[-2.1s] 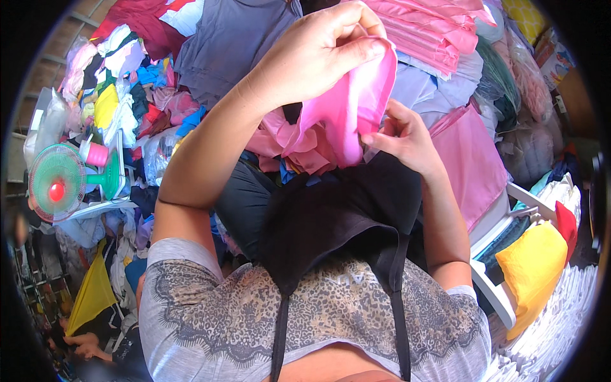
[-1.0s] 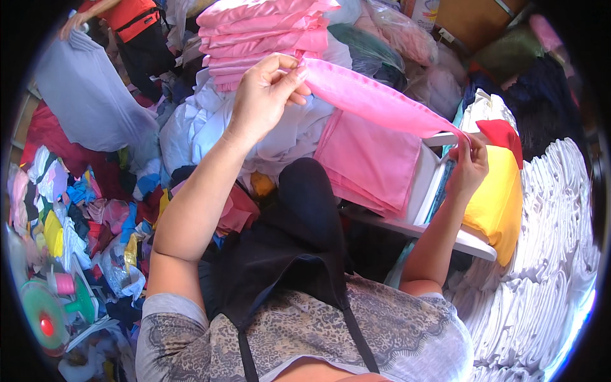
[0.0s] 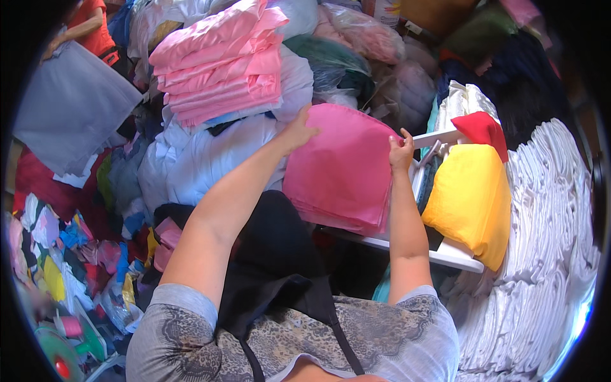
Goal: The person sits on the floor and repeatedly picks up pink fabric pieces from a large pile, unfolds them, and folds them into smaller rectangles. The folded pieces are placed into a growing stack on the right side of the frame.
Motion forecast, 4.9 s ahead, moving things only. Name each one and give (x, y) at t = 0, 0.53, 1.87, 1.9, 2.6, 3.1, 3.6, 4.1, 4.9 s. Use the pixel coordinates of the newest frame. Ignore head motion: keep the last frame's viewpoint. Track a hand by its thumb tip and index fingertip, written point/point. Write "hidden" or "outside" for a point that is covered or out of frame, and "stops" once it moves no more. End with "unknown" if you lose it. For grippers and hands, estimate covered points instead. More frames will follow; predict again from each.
matte pink cloth napkin: hidden (180, 240) (180, 240) (180, 240) (172, 246) (163, 246) (130, 197) (204, 245) (245, 257)
left hand: (317, 129)/(309, 108) (233, 218)/(228, 212) (209, 223)/(206, 221) (209, 223)/(206, 220) (184, 246)/(185, 245) (164, 231)/(163, 231) (102, 182)/(102, 178) (242, 268)/(249, 260) (197, 280)/(196, 275)
right hand: (394, 137)/(404, 132) (325, 183)/(330, 171) (285, 198)/(288, 188) (285, 198)/(288, 188) (280, 194)/(284, 185) (277, 195)/(282, 185) (277, 194)/(283, 184) (266, 247)/(240, 225) (346, 241)/(356, 230)

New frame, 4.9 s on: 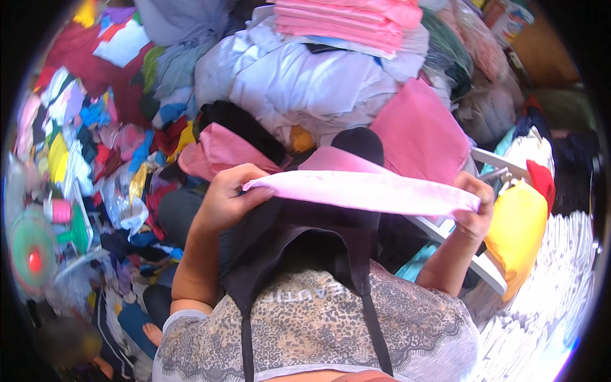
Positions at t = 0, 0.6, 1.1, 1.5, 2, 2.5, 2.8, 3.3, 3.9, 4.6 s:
matte pink cloth napkin: (358, 186) (435, 149) (419, 143) (412, 143) (417, 143) (421, 145) (421, 145) (421, 145) (428, 138) (428, 142)
stack of matte pink napkins: (420, 139) (420, 139) (420, 139) (420, 139) (420, 139) (420, 139) (420, 139) (420, 139) (429, 143) (434, 147)
left hand: (269, 193)/(269, 186) (427, 90)/(424, 91) (404, 102)/(404, 89) (361, 126)/(357, 125) (366, 132)/(363, 131) (425, 130)/(426, 131) (510, 319)/(507, 325) (392, 144)/(393, 158) (398, 147)/(393, 161) (397, 151)/(393, 144)
right hand: (456, 214)/(467, 209) (499, 174)/(506, 170) (464, 141)/(473, 146) (442, 166)/(448, 171) (440, 186)/(452, 177) (436, 187)/(450, 180) (387, 189)/(397, 166) (399, 186)/(401, 167) (417, 169)/(416, 162) (408, 185)/(408, 169)

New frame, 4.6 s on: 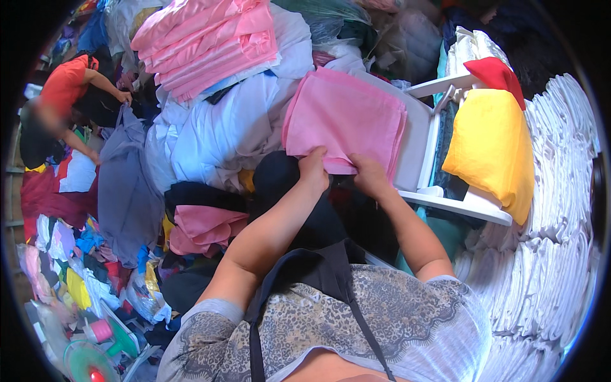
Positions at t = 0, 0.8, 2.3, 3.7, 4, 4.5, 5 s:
stack of matte pink napkins: (346, 124) (350, 113) (365, 112) stops
shiny pink satin napkin: (186, 239) (186, 239) (186, 239) (173, 240) (178, 232) (150, 250) (161, 287)
left hand: (325, 145)/(320, 141) (225, 227)/(216, 217) (232, 218)/(233, 216) (160, 230)/(157, 227) (158, 229)/(156, 229) (126, 256)/(123, 259) (154, 287)/(144, 273)
right hand: (354, 170)/(346, 155) (334, 136)/(339, 114) (354, 107)/(356, 89) (286, 159)/(287, 141) (285, 159)/(286, 142) (285, 160)/(286, 143) (265, 174)/(264, 148)

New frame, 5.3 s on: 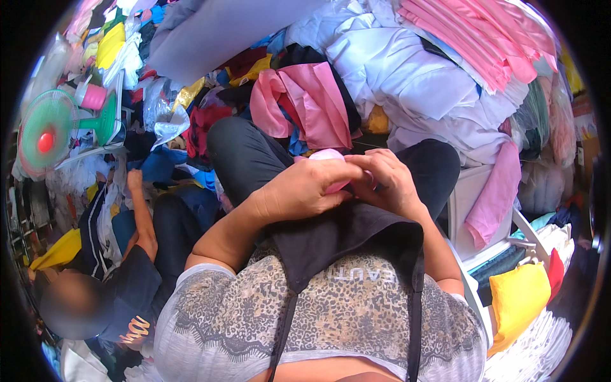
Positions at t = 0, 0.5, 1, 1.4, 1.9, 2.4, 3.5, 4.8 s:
shiny pink satin napkin: (327, 167) (294, 108) (250, 143) (247, 162) stops
shiny pink satin napkin: (317, 105) (317, 105) (317, 105) (317, 105) (323, 89) (324, 97) (322, 97) (322, 106)
left hand: (348, 199)/(363, 179) (203, 92)/(215, 79) (195, 223)/(204, 211) (257, 168)/(227, 148) unknown
right hand: (354, 185)/(349, 159) (394, 103)/(387, 91) (322, 168)/(312, 161) (334, 129)/(334, 119) (336, 119)/(337, 113) (353, 101)/(354, 101) (347, 128)/(351, 131) (372, 91)/(369, 88)

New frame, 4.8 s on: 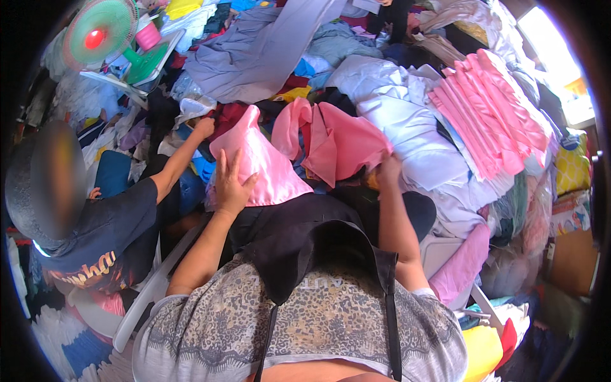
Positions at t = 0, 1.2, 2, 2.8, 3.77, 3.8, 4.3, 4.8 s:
shiny pink satin napkin: (348, 141) (276, 77) (254, 165) (250, 175) (255, 168) stops
left hand: (254, 175)/(239, 148) (197, 79)/(206, 65) (226, 199)/(220, 185) (213, 211)/(202, 204) (264, 194)/(249, 165) stops
right hand: (384, 149)/(382, 146) (348, 64)/(336, 56) (305, 175)/(304, 175) (301, 181)/(301, 177) (332, 170)/(333, 168) (334, 170)/(335, 169) (343, 165)/(345, 164) (352, 155)/(352, 157)

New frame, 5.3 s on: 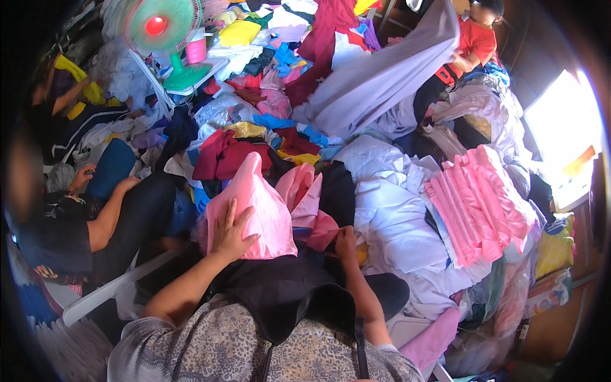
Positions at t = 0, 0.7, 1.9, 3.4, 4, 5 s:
shiny pink satin napkin: (315, 220) (383, 250) (330, 164) (252, 98) (231, 87) (273, 244)
left hand: (255, 237)/(251, 208) (308, 262)/(312, 222) (324, 100)/(328, 107) (192, 5)/(200, 13) unknown
right hand: (341, 229)/(342, 229) (411, 233)/(412, 239) (392, 202)/(395, 199) (376, 87)/(387, 106) (389, 51)/(402, 76) (279, 240)/(277, 240)

